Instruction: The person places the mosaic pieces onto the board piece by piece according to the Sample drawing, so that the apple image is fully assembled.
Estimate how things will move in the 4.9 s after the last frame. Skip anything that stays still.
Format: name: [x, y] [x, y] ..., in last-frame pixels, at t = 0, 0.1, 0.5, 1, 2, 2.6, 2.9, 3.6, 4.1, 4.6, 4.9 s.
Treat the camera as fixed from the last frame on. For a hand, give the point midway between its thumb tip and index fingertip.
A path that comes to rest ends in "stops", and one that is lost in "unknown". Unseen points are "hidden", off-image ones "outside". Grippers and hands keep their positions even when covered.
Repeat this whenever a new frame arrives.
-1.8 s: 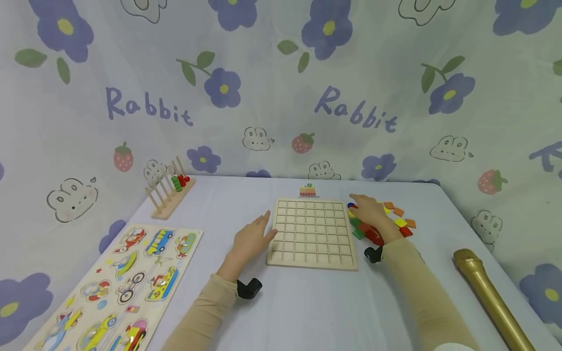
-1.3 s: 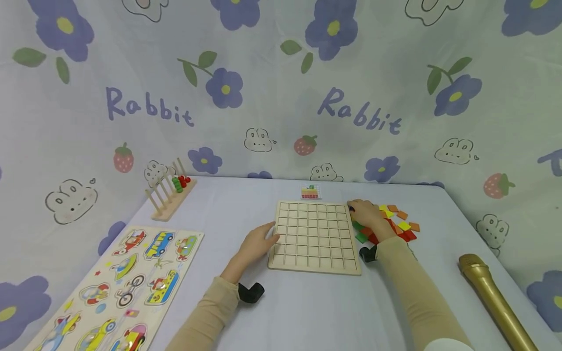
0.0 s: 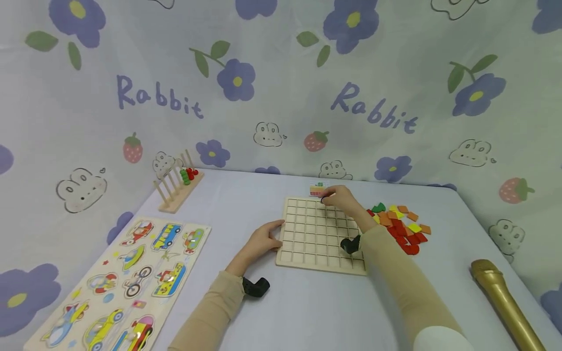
blue semicircle mosaic piece: [322, 201] [319, 202] [308, 209] stops
green quarter-circle mosaic piece: [381, 207] [381, 207] [381, 207] [381, 207] hidden [383, 205] [383, 206] [332, 202] [320, 205] stops
right hand: [318, 200] [313, 203] [305, 211] [307, 212] [370, 201] [378, 206] [380, 207] [329, 199] [317, 203] [320, 201] [342, 195]

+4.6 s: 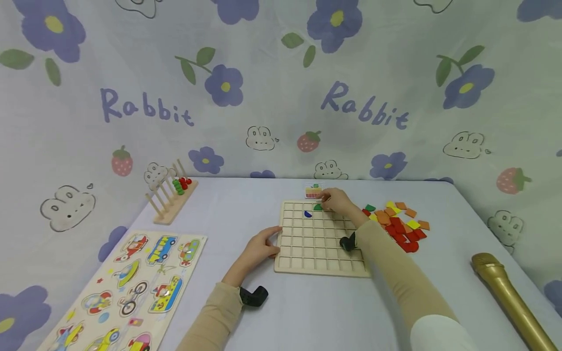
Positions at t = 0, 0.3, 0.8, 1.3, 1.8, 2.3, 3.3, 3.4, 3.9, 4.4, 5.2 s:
green square mosaic piece: [366, 226] [366, 226] [366, 226] [366, 226] [365, 224] [363, 217] [328, 206] stops
right hand: [316, 202] [337, 195] [365, 202] [363, 220] [360, 225] [359, 213] [326, 202] [325, 202] [324, 205] [332, 198] [368, 200]

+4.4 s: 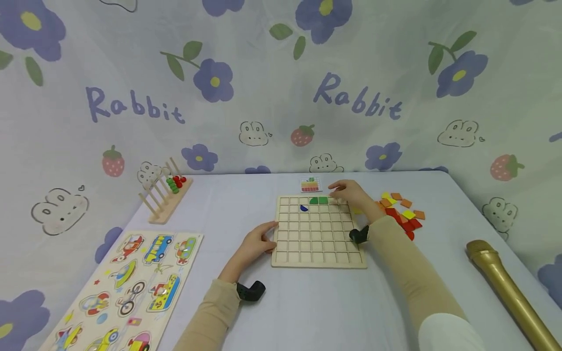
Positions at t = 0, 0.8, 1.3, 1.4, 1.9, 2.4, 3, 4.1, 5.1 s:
green quarter-circle mosaic piece: [366, 200] [366, 200] [366, 200] [366, 199] [364, 200] [364, 194] [327, 203] [323, 207] [324, 207]
right hand: [327, 192] [363, 193] [363, 198] [363, 199] [360, 201] [359, 193] [325, 201] [320, 205] [349, 213]

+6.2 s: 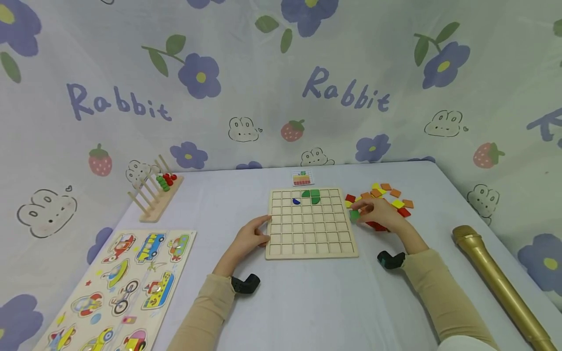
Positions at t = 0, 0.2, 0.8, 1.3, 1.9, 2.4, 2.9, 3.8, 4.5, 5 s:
green mosaic piece: [355, 214] [346, 208] [308, 197] stops
yellow square mosaic piece: [349, 205] [349, 205] [349, 205] [349, 205] [349, 205] [349, 205] [349, 205] [349, 203] [340, 193] [302, 200]
right hand: [350, 216] [341, 208] [302, 199] [300, 204] [301, 205] [303, 203] [337, 192] [344, 206] [334, 193] [299, 198]

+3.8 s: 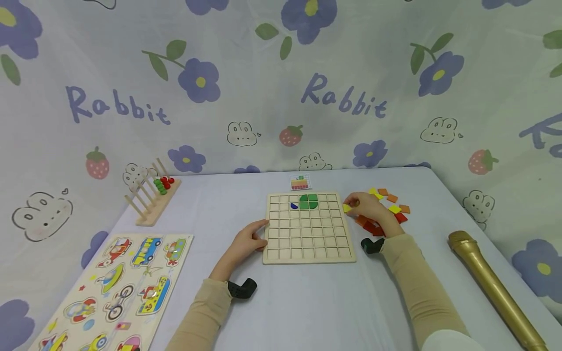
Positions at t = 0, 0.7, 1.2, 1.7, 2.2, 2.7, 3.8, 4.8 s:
yellow square mosaic piece: [347, 208] [338, 198] [300, 204] [273, 213] stops
right hand: [342, 210] [332, 198] [297, 202] [269, 211] [269, 214] [267, 211] [362, 193] [393, 208]

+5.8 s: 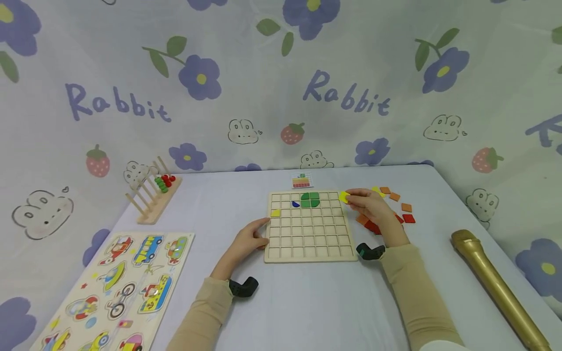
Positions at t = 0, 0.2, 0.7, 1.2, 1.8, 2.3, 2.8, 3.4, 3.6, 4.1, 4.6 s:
yellow square mosaic piece: [344, 197] [321, 202] [288, 211] stops
right hand: [343, 195] [320, 200] [285, 208] [282, 211] [280, 211] [308, 198] [340, 196] [387, 192] [385, 191] [375, 191] [378, 195]

